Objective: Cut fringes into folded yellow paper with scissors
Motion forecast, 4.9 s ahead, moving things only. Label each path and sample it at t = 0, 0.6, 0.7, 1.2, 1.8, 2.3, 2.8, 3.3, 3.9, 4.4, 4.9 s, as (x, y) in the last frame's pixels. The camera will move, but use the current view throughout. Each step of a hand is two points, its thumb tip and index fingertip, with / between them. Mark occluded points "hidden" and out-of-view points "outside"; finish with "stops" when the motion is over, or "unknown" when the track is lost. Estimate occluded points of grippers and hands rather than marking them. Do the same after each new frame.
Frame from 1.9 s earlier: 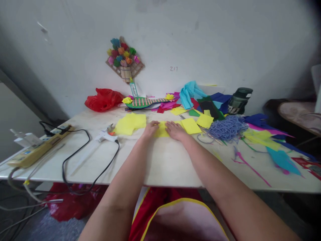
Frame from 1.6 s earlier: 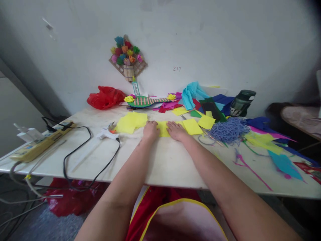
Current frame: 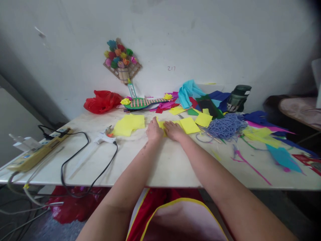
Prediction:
folded yellow paper strip: (163, 126) (165, 126) (165, 126) (164, 126) (164, 126) (163, 128) (164, 127) (165, 123) (173, 123) (164, 133) (163, 130)
left hand: (160, 128)/(156, 118) (163, 131)/(165, 126) (162, 131)/(165, 125) (162, 131)/(163, 131) (162, 134)/(161, 134) (162, 127)/(156, 127) (161, 130)/(162, 127) (165, 132)/(169, 126) (167, 131)/(168, 126) (163, 126)/(160, 120) (165, 128)/(159, 129)

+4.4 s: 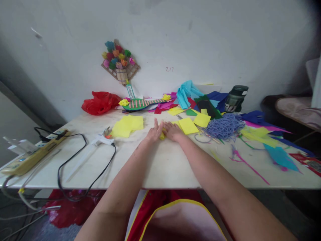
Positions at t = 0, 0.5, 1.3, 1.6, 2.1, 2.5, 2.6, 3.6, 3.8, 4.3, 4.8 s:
folded yellow paper strip: (163, 134) (162, 130) (164, 127) (163, 128) (166, 126) (168, 126) (167, 126) (167, 122) (164, 126) (160, 125) (153, 122)
black-handled scissors: hidden hidden hidden hidden (189, 123) (186, 121) (187, 122) (188, 120) (189, 118) (181, 114) (173, 121)
left hand: (162, 127)/(159, 121) (163, 128)/(158, 129) (167, 124)/(165, 126) (168, 124)/(165, 123) (163, 123)/(163, 122) (162, 123)/(162, 122) (162, 123)/(162, 122) (159, 123)/(159, 122) (159, 123)/(158, 122) (155, 120)/(155, 120) (148, 118)/(148, 118)
right hand: (164, 130)/(163, 125) (163, 130)/(163, 124) (164, 127)/(166, 117) (163, 128)/(165, 119) (172, 121)/(171, 116) (189, 123)/(189, 122) (189, 123)/(189, 123) (188, 119)/(189, 115) (187, 117)/(188, 114) (178, 117)/(177, 113) (171, 121)/(168, 124)

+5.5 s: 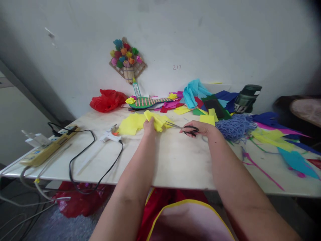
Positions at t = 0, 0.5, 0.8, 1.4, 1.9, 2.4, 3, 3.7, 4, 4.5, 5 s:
black-handled scissors: (183, 129) (176, 128) (174, 128) (173, 127) stops
right hand: (182, 130)/(181, 134) (175, 131)/(177, 135) (173, 130)/(175, 135) (171, 130)/(174, 134) (170, 130)/(176, 134) (170, 130)/(176, 134) (170, 130)/(176, 134) (169, 131)/(173, 133) stops

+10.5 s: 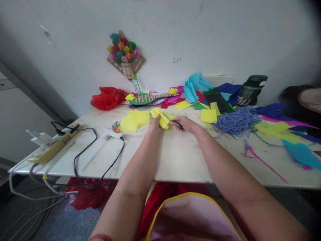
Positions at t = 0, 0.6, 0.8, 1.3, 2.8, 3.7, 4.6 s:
right hand: (169, 123)/(173, 126) (168, 124)/(170, 123) (168, 123)/(171, 120) (168, 126)/(173, 117) (168, 123)/(172, 125) stops

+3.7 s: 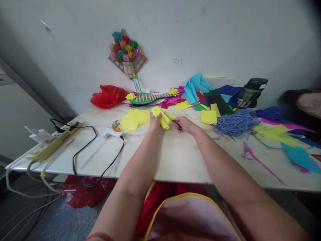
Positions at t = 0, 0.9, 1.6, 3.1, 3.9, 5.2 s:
right hand: (168, 124)/(172, 126) (169, 123)/(172, 126) (169, 122)/(173, 125) (169, 122)/(174, 125) (171, 120)/(172, 122) (175, 120)/(173, 122)

